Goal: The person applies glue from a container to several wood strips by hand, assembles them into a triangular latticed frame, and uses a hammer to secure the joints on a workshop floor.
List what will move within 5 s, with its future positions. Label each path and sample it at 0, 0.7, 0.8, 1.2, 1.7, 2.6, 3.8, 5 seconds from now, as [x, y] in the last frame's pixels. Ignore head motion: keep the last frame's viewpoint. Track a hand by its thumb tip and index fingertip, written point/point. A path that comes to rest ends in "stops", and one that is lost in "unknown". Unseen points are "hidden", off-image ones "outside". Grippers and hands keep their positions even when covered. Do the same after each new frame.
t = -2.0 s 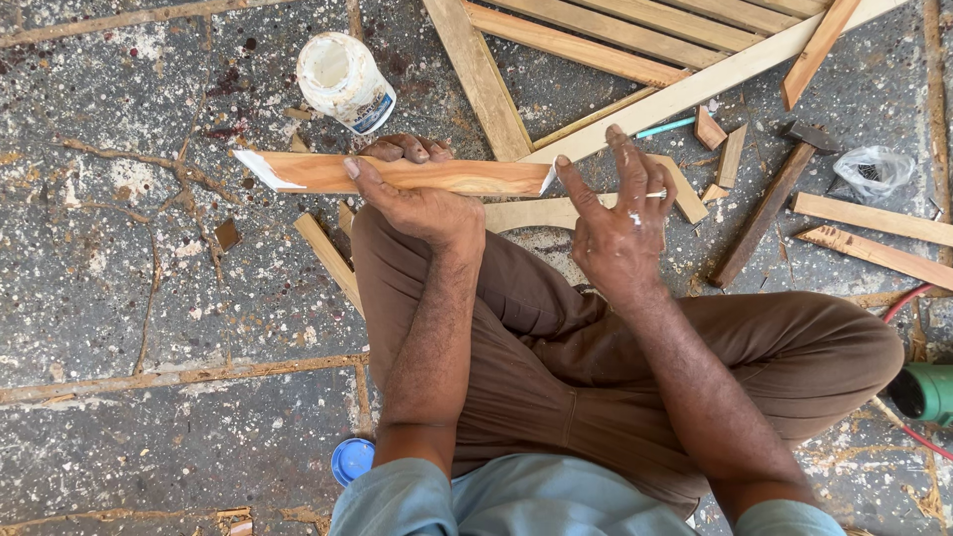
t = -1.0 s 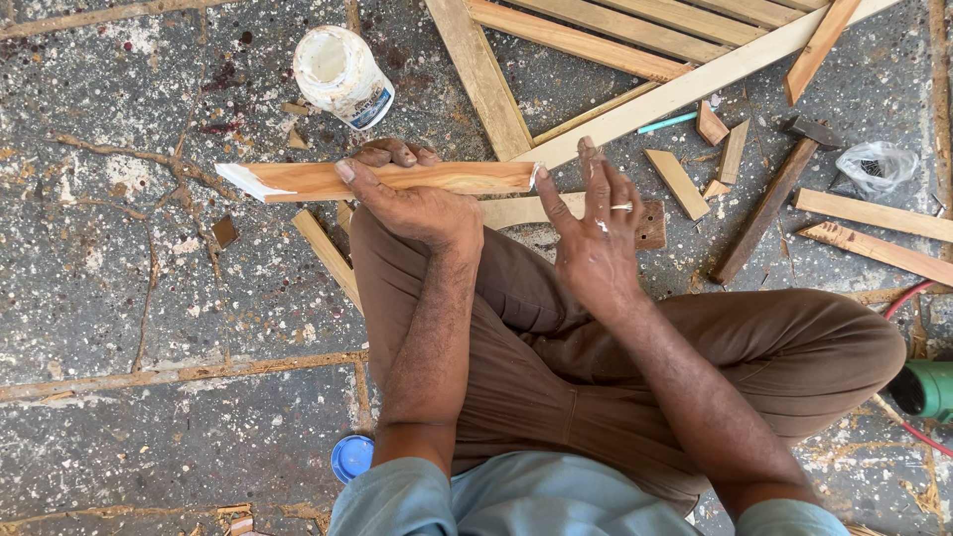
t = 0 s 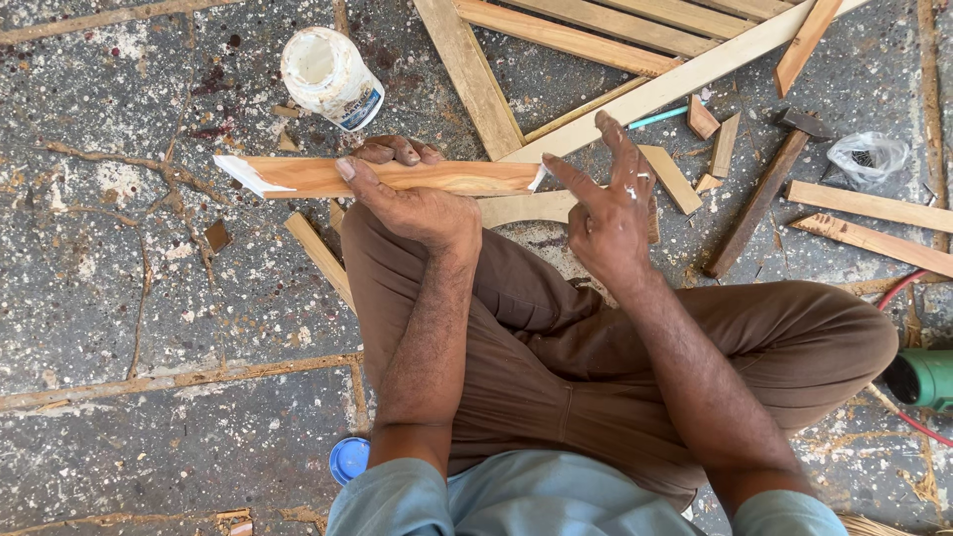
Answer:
reddish wood slat with mitred ends: [381, 177] [386, 178] [383, 176] [440, 171] [460, 158] [424, 175] [409, 178] [405, 178]
left hand: [344, 166]/[380, 158] [339, 170]/[379, 158] [336, 172]/[379, 155] [432, 179]/[469, 164] [481, 167]/[493, 170] [362, 169]/[412, 158] [354, 181]/[402, 164] [348, 179]/[399, 163]
right hand: [591, 202]/[550, 160] [581, 213]/[545, 182] [591, 210]/[553, 174] [548, 195]/[487, 162] [446, 138]/[375, 128] [596, 256]/[560, 196] [623, 218]/[579, 179] [573, 242]/[525, 233]

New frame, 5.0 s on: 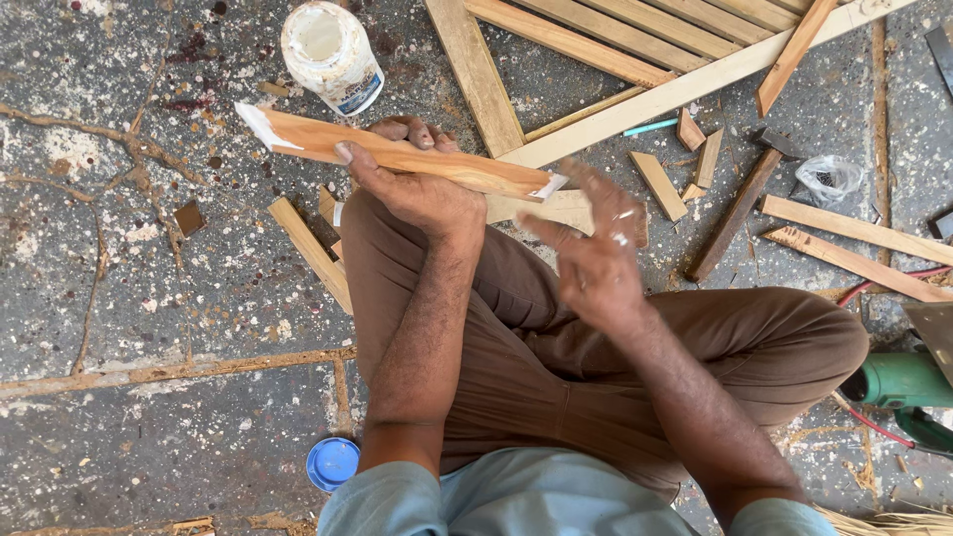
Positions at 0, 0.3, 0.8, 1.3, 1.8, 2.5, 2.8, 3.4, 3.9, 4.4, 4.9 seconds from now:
reddish wood slat with mitred ends: [402, 156] [402, 160] [409, 161] [621, 21] [524, 12] [516, 20] [513, 19] [515, 13] [535, 3] [498, 6] [490, 44]
left hand: [341, 153]/[395, 140] [334, 150]/[382, 140] [340, 148]/[385, 140] [648, 25]/outside outside outside outside outside outside outside [423, 6]/outside
right hand: [568, 234]/[524, 222] [605, 238]/[564, 198] [623, 186]/[567, 147] [691, 143]/[689, 122] [665, 170]/[657, 113] [652, 166]/[621, 124] [652, 165]/[620, 126] [658, 160]/[622, 130] [645, 171]/[611, 128] [641, 167]/[618, 116] [628, 156]/[610, 116]

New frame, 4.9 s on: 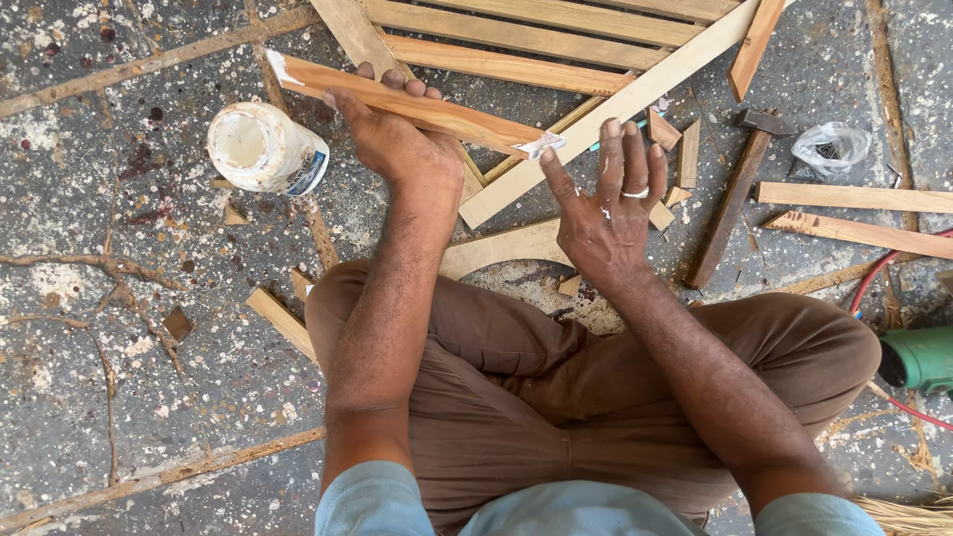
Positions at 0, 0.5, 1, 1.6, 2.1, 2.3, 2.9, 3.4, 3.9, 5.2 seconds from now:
reddish wood slat with mitred ends: [414, 109] [400, 101] [398, 99] [403, 94] [542, 65] [523, 86] [519, 91] [525, 95] [524, 91] [512, 97]
short pale wood block: [658, 214] [658, 214] [658, 214] [658, 214] [658, 214] [658, 214] [658, 214] [658, 214] [658, 214] [648, 169]
left hand: [333, 97]/[368, 62] [333, 93]/[365, 52] [332, 90]/[365, 45] [335, 90]/[373, 44] [580, 84]/[578, 31] [567, 112]/[576, 66] [558, 117]/[567, 78] [565, 125]/[576, 85] [567, 121]/[575, 85] [525, 119]/[514, 83]
right hand: [584, 183]/[549, 157] [595, 204]/[560, 146] [611, 194]/[572, 151] [609, 193]/[565, 152] [645, 165]/[623, 131] [635, 172]/[616, 135] [617, 183]/[598, 142] [609, 185]/[594, 151] [617, 192]/[594, 156] [666, 193]/[669, 153]

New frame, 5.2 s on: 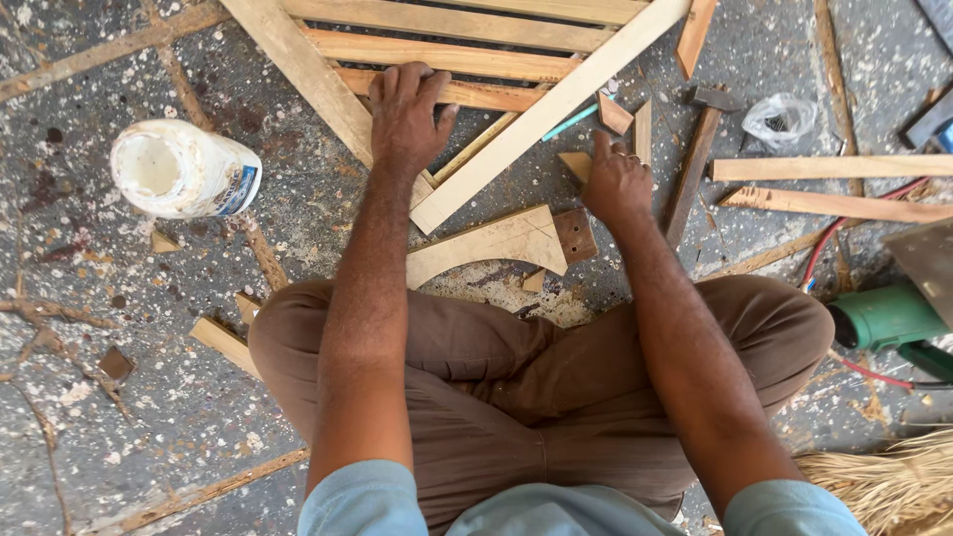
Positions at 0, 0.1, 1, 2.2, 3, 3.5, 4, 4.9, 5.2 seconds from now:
reddish wood slat with mitred ends: [439, 91] [439, 95] [445, 93] [444, 92] [441, 82] [437, 76] [438, 72] [440, 72] [446, 65]
short pale wood block: [584, 168] [587, 163] [563, 65] [557, 65] [463, 1] [339, 36] [336, 37] [339, 37] [430, 91]
left hand: [456, 113]/[440, 75] [457, 115]/[442, 77] [461, 112]/[446, 76] [462, 112]/[450, 76] [459, 104]/[444, 64] [458, 102]/[445, 54] [463, 99]/[442, 58] [453, 92]/[433, 50] [472, 98]/[454, 58]
right hand: [602, 183]/[602, 143] [595, 182]/[607, 143] [560, 72]/[566, 43] [558, 71]/[560, 44] [480, 10]/outside [355, 15]/[363, 3] [355, 21]/[359, 8] [351, 28]/[357, 15] outside

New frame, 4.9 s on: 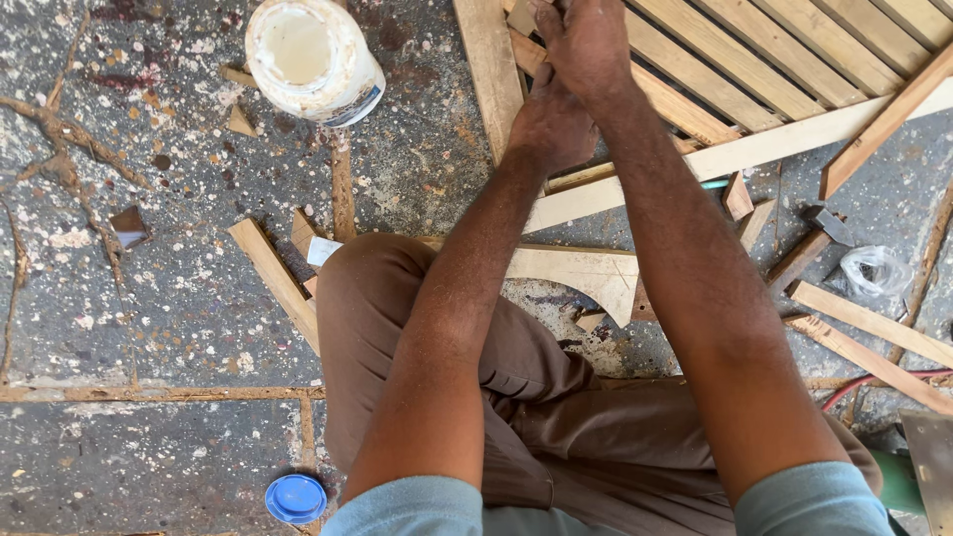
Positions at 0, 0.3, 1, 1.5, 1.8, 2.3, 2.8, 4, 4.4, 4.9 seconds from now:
reddish wood slat with mitred ends: [596, 97] [607, 94] [622, 123] [619, 117] [612, 89] stops
short pale wood block: [526, 15] [591, 114] [716, 303] stops
short reddish wood offcut: hidden hidden hidden hidden hidden [264, 309] [307, 254] [722, 182] [750, 198] [698, 205]
slatted wooden frame: [700, 67] [700, 67] [700, 67] [700, 67] [700, 67] [700, 67] [700, 67] [693, 38] [673, 30] [684, 33]
left hand: [600, 122]/[602, 73] [616, 138]/[620, 91] [632, 156]/[633, 111] [608, 135]/[614, 83] [626, 142]/[620, 101] [210, 293]/[184, 285] [315, 251]/[302, 252] [602, 236]/[606, 153] [578, 213]/[583, 161] [592, 218]/[597, 159]
right hand: [540, 11]/[552, 1] [714, 17]/[733, 15] [784, 282]/[793, 259] [751, 239]/[772, 212] [688, 246]/[702, 204] [646, 225]/[655, 188] [614, 255]/[624, 216] [704, 206]/[734, 191] [720, 224]/[773, 198] [682, 232]/[711, 207]

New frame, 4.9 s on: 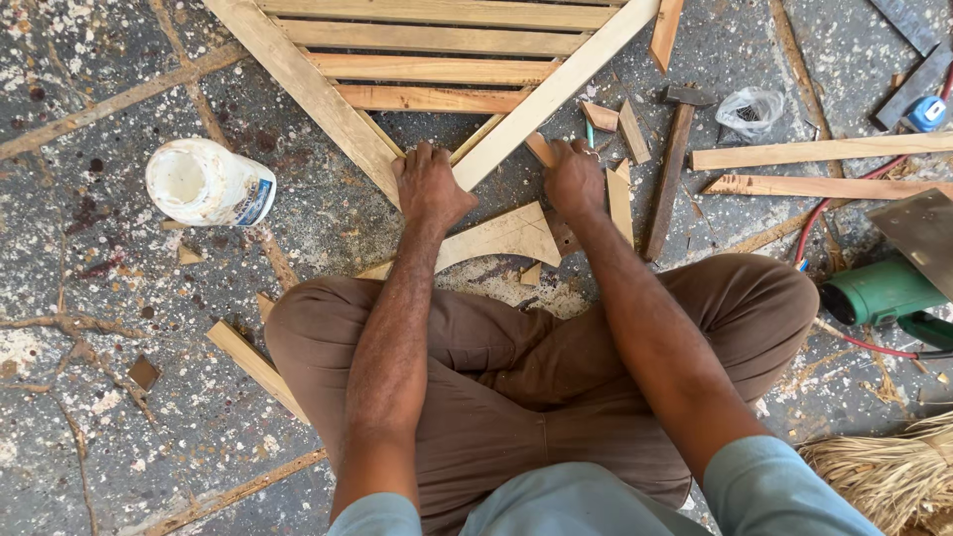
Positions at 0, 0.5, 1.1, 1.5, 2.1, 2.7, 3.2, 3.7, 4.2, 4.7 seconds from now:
left hand: [466, 203]/[442, 161] [467, 206]/[442, 161] [486, 199]/[454, 153] [500, 176]/[485, 151] [539, 190]/[539, 175] [538, 197]/[536, 182] [536, 199]/[533, 185] [541, 198]/[537, 183] [551, 192]/[550, 177] [593, 191]/[597, 170]
right hand: [550, 175]/[559, 146] [537, 154]/[564, 113] [575, 129]/[607, 75] [795, 86]/[801, 75] [761, 120]/[768, 84] [766, 130]/[780, 89] [781, 118]/[801, 88] [719, 138]/[729, 110] [720, 120]/[734, 84] [603, 180]/[599, 133]

